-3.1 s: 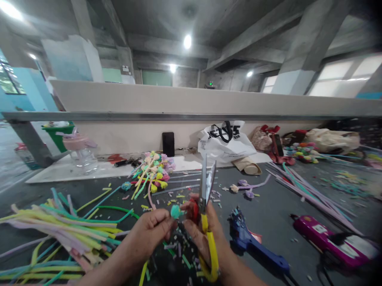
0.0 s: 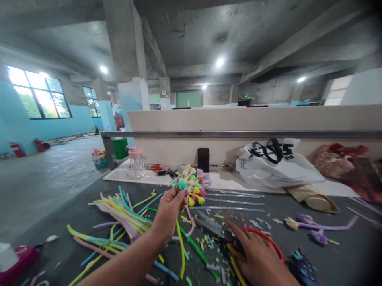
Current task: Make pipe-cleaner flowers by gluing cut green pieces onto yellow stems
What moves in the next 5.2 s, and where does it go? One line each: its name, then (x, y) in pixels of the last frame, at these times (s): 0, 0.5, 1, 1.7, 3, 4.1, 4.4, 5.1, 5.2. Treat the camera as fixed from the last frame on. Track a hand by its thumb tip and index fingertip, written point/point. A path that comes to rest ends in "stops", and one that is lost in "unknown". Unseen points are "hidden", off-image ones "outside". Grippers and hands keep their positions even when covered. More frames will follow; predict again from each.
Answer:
scissors with red and yellow handles: (232, 240) (226, 247) stops
mint-green pipe-cleaner flower with yellow stem: (178, 219) (175, 240) (174, 244) (190, 238) (187, 245) (184, 248) (180, 249) (189, 247) (189, 248)
left hand: (187, 191)/(188, 197) (189, 206)/(188, 214) (180, 221)/(180, 230) (180, 218)/(180, 222) (182, 216)/(184, 222) (181, 221)/(179, 223) (181, 223)/(181, 223) (178, 220)/(181, 217) (178, 220)/(181, 218)
right hand: (245, 256)/(228, 224) (210, 226)/(204, 220) (178, 220)/(175, 218) (186, 217)/(185, 228) (181, 223)/(177, 231) (182, 224)/(183, 237) (183, 224)/(184, 237) stops

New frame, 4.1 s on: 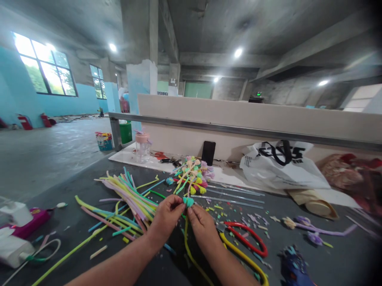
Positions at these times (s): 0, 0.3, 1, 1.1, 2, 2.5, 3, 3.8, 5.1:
mint-green pipe-cleaner flower with yellow stem: (186, 229) (183, 230) (192, 229) (192, 230) (191, 232) (192, 234) (193, 235) (182, 225) (197, 239)
left hand: (185, 205)/(183, 207) (185, 207)/(185, 207) (183, 204)/(186, 202) (183, 204)/(186, 203) (184, 203)/(182, 206) (181, 201)/(179, 203) (182, 209)/(178, 211) (173, 214)/(173, 216) (184, 210)/(182, 210)
right hand: (187, 209)/(186, 220) (187, 208)/(187, 220) (191, 208)/(191, 219) (189, 209)/(190, 220) (190, 211)/(189, 220) (193, 215)/(188, 219) (190, 218)/(186, 222) (186, 221)/(181, 227) (189, 217)/(187, 228)

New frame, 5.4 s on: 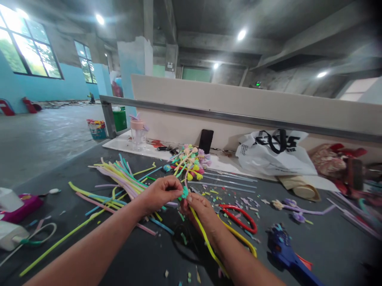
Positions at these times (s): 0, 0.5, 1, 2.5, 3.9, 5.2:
mint-green pipe-cleaner flower with yellow stem: (196, 218) (191, 214) (187, 213) (175, 211) (172, 214) (169, 217)
left hand: (182, 193)/(179, 196) (186, 187)/(183, 197) (194, 196)/(193, 204) (189, 195)/(181, 203) (189, 195)/(185, 202) (188, 200)/(183, 204)
right hand: (187, 196)/(185, 207) (190, 193)/(188, 202) (191, 199)/(187, 208) (195, 195)/(196, 194) (196, 195)/(195, 197) (207, 185)/(205, 183)

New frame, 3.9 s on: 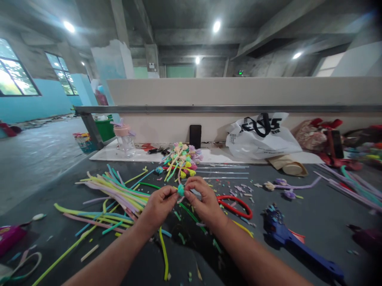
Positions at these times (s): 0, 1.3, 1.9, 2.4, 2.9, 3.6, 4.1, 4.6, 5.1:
mint-green pipe-cleaner flower with yellow stem: (164, 217) (161, 221) (161, 229) (160, 227) (159, 227) (157, 227) (168, 228) (171, 227) (171, 231)
left hand: (179, 194)/(177, 202) (178, 199)/(174, 204) (178, 214)/(172, 217) (179, 211)/(174, 215) (180, 213)/(175, 218) (180, 214)/(177, 218) (190, 212)/(185, 221) (185, 206)/(182, 216) (187, 210)/(185, 218)
right hand: (186, 192)/(186, 194) (195, 181)/(194, 178) (185, 204)/(183, 204) (183, 200)/(183, 204) (183, 202)/(182, 207) (184, 201)/(183, 204) (207, 192)/(213, 205) (199, 202)/(197, 202) (197, 207)/(198, 208)

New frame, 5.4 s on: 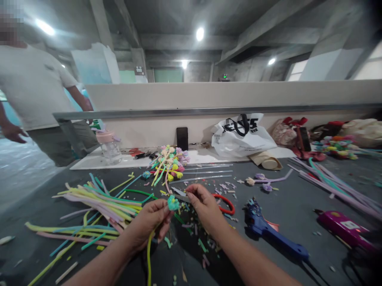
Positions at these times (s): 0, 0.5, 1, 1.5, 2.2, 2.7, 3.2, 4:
mint-green pipe-cleaner flower with yellow stem: (152, 233) (158, 229) (162, 230) (158, 231) (148, 240) (176, 211) (188, 208) (200, 158)
left hand: (172, 206)/(167, 218) (174, 206)/(172, 212) (176, 206)/(175, 218) (173, 206)/(170, 218) (174, 208)/(176, 219) (179, 215)/(184, 221) (184, 236)/(193, 233) (167, 248)/(191, 237)
right hand: (189, 195)/(187, 194) (188, 199)/(184, 197) (183, 204)/(176, 192) (181, 203)/(174, 194) (175, 215)/(171, 213) (192, 190)/(189, 191) (200, 182)/(200, 184) (199, 158)/(199, 158)

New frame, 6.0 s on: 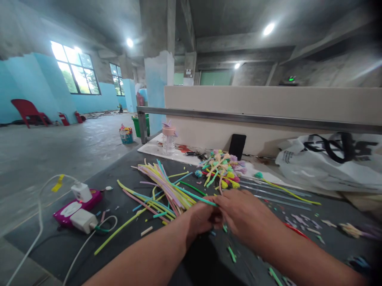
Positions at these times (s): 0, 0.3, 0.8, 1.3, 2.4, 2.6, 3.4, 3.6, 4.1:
long mint-green pipe cleaner: (202, 199) (230, 199) (229, 205) (228, 202) (233, 201) (254, 191) (245, 178) (234, 184) (225, 191)
right hand: (223, 212)/(217, 212) (256, 229)/(257, 237) (267, 238)/(264, 246) (272, 230)/(265, 232) (279, 220)/(283, 230) (277, 219)/(278, 228) (262, 234)/(263, 235) (258, 237)/(257, 238) (256, 243)/(257, 247)

